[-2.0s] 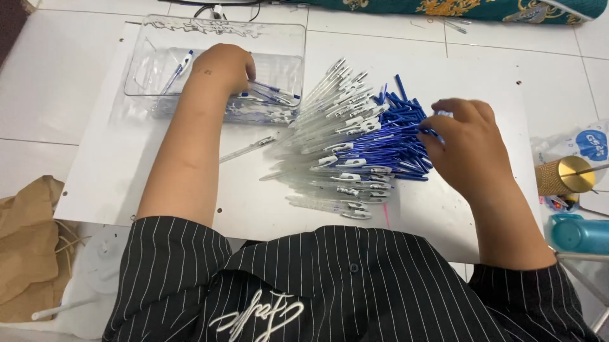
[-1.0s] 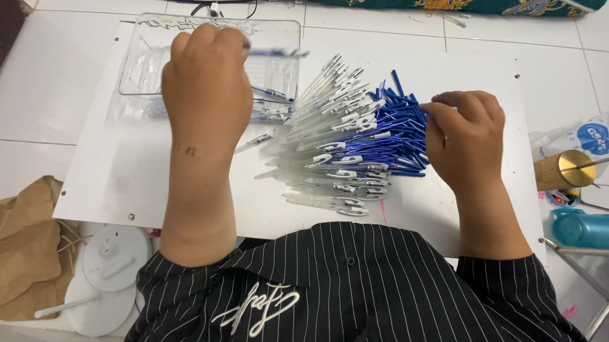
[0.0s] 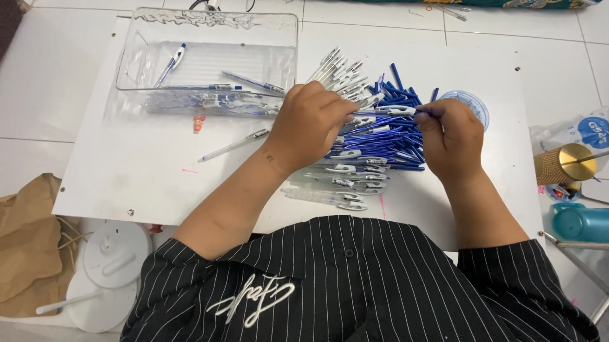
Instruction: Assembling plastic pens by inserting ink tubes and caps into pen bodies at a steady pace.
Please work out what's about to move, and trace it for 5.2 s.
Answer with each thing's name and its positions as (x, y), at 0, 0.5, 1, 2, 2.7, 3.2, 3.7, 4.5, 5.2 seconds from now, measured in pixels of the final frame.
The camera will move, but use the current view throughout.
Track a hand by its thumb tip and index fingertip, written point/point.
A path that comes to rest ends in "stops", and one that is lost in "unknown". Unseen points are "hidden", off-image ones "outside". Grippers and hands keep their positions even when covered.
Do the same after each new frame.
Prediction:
clear pen with white clip: (371, 113) (367, 104) (341, 90) (347, 91) (340, 81) (365, 106) (368, 123) hidden hidden
blue pen plunger tube: (421, 112) (430, 102) (445, 92) hidden hidden hidden hidden hidden hidden
left hand: (350, 110)/(356, 108) (343, 104)/(347, 104) (320, 91)/(331, 87) (329, 95)/(337, 89) (317, 84)/(327, 76) (349, 100)/(353, 99) (361, 116)/(369, 124) (326, 99)/(326, 91) (252, 92)/(255, 85)
right hand: (423, 108)/(418, 110) (446, 95)/(437, 108) (469, 93)/(465, 91) (424, 119)/(432, 88) (431, 116)/(428, 113) (421, 109)/(412, 104) (402, 115)/(388, 133) (458, 106)/(455, 104) (451, 107)/(450, 106)

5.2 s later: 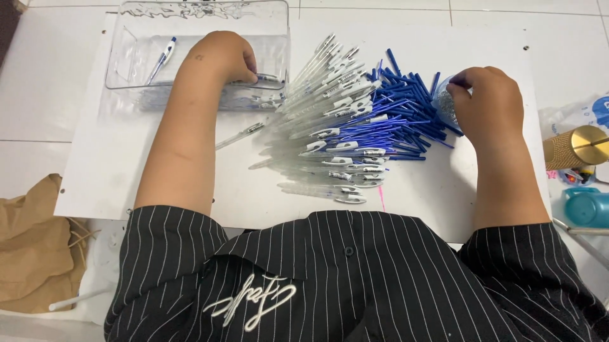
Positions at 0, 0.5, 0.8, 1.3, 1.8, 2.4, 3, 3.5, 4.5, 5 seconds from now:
clear pen with white clip: (249, 76) (318, 52) (357, 102) (358, 109) (362, 106) (356, 101) (346, 94) (353, 104) (350, 112) (346, 106)
blue pen plunger tube: hidden hidden (400, 102) (401, 111) (404, 107) (416, 98) hidden hidden hidden hidden
left hand: (247, 82)/(250, 74) (308, 59)/(303, 52) (349, 107)/(353, 98) (352, 113)/(353, 107) (355, 111)/(354, 107) (346, 103)/(345, 101) (336, 96)/(335, 94) (348, 103)/(347, 102) (341, 104)/(343, 106) (337, 104)/(342, 103)
right hand: (455, 87)/(455, 86) (416, 100)/(414, 91) (409, 103)/(403, 97) (406, 106)/(396, 110) (411, 102)/(400, 121) (439, 93)/(438, 119) (433, 108)/(432, 109) (399, 109)/(395, 105) (418, 105)/(415, 102) (402, 117)/(402, 107)

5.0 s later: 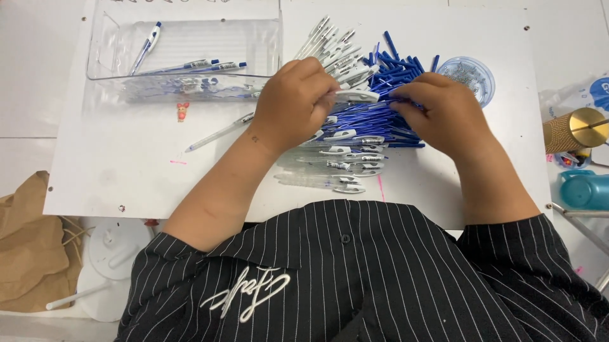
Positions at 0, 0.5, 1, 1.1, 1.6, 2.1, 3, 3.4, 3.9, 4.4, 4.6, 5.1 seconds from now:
clear pen with white clip: (339, 95) (357, 118) (330, 81) (331, 81) hidden hidden hidden hidden hidden hidden hidden hidden
clear pen with white clip: (211, 68) (211, 68) (211, 68) (211, 68) (211, 68) (213, 68) (343, 99) (357, 93) (356, 95) (319, 58) (318, 59) (332, 77)
blue pen plunger tube: hidden hidden hidden hidden hidden hidden (385, 103) (405, 90) (404, 95) (443, 60) (461, 53) (431, 70)
thin blue ink refill: hidden hidden hidden hidden hidden hidden hidden hidden hidden (388, 47) (385, 49) (394, 79)
left hand: (330, 93)/(335, 92) (353, 114)/(354, 117) (323, 88)/(332, 77) (325, 89)/(332, 80) (298, 60)/(300, 58) (217, 75)/(217, 62) (352, 107)/(357, 84) (347, 102)/(347, 87) (340, 95)/(352, 89) (304, 66)/(310, 62) (305, 64)/(309, 62) (320, 80)/(325, 77)
right hand: (398, 105)/(397, 95) (384, 117)/(369, 110) (461, 68)/(463, 65) (462, 70)/(465, 66) (463, 73)/(469, 71) (464, 72)/(465, 67) (392, 103)/(385, 95) (412, 88)/(406, 86) (410, 90)/(399, 98) (477, 59)/(464, 64) (496, 55)/(480, 56) (433, 81)/(421, 69)

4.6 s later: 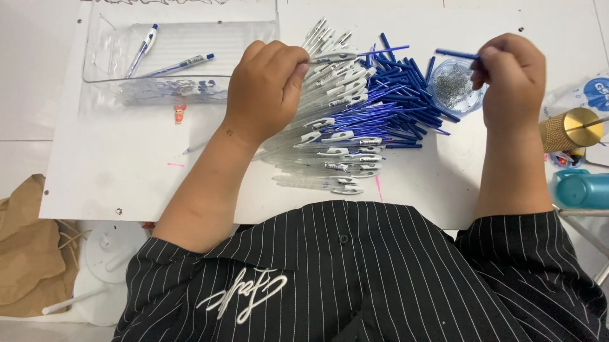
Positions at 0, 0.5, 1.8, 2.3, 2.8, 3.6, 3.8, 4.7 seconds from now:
clear pen with white clip: (316, 60) (330, 78) (352, 98) (353, 96) (327, 86) hidden hidden hidden
clear pen with white clip: (180, 66) (180, 66) (180, 66) (180, 66) (180, 66) (183, 69) (182, 66) (346, 103)
blue pen plunger tube: (458, 54) (428, 71) hidden hidden hidden hidden hidden hidden
thin blue ink refill: (383, 50) (392, 80) hidden hidden hidden hidden hidden hidden
left hand: (304, 65)/(307, 64) (318, 81)/(323, 78) (340, 91)/(354, 90) (340, 89)/(354, 90) (327, 90)/(324, 82) (182, 80)/(183, 59) (183, 78)/(184, 61) (353, 110)/(364, 91)
right hand: (492, 56)/(477, 57) (430, 82)/(419, 70) (400, 91)/(387, 86) (397, 94)/(391, 93) (455, 59)/(454, 65) (457, 70)/(460, 70) (453, 68)/(456, 67) (390, 108)/(394, 106)

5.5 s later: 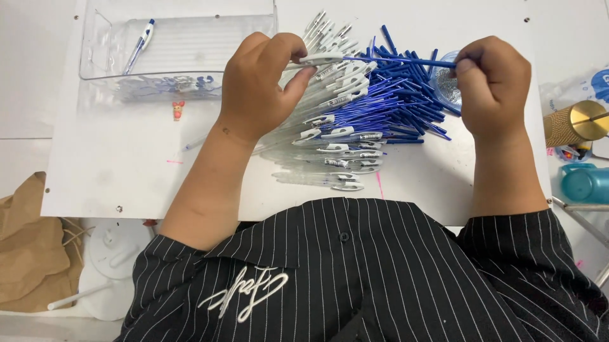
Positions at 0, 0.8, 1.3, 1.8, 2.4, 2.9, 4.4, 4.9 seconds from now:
clear pen with white clip: (303, 63) (300, 63) (309, 66) (324, 85) (325, 94) (321, 92) (339, 97) (320, 76)
blue pen plunger tube: (435, 63) (459, 55) (431, 66) hidden hidden hidden hidden hidden
thin blue ink refill: (379, 59) (370, 90) (364, 108) (364, 108) (403, 168) (389, 150) hidden hidden
left hand: (307, 66)/(302, 57) (308, 68)/(302, 57) (313, 72)/(318, 56) (329, 87)/(334, 75) (333, 98)/(337, 87) (329, 92)/(334, 83) (353, 91)/(362, 94) (319, 78)/(322, 72)
right hand: (467, 68)/(456, 66) (494, 57)/(477, 54) (437, 78)/(430, 66) (369, 136)/(371, 115) (402, 166)/(401, 158) (404, 161)/(397, 152) (388, 94)/(375, 109) (456, 50)/(447, 54)

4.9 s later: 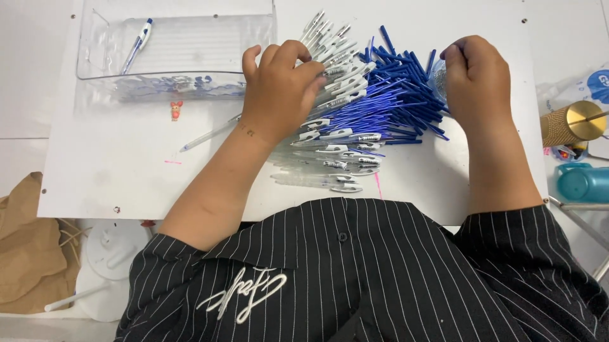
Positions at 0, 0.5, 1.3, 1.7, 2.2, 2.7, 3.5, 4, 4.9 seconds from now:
clear pen with white clip: (137, 46) (137, 46) (190, 56) (205, 59) (355, 87) (356, 107) (328, 74) (346, 90) (323, 67)
thin blue ink refill: hidden hidden hidden hidden hidden hidden hidden (400, 81) (376, 87)
left hand: (318, 78)/(321, 73) (246, 27)/(236, 11) (204, 55)/(190, 65) (207, 65)/(202, 63) (340, 95)/(358, 65) (345, 111)/(359, 100) (321, 82)/(331, 68) (339, 88)/(356, 86) (305, 66)/(330, 59)
right hand: (454, 52)/(445, 55) (469, 52)/(473, 53) (455, 51)/(455, 62) (443, 62)/(450, 65) (400, 91)/(403, 67) (399, 95)/(394, 100) (449, 75)/(443, 68) (424, 71)/(408, 79) (390, 96)/(389, 91)

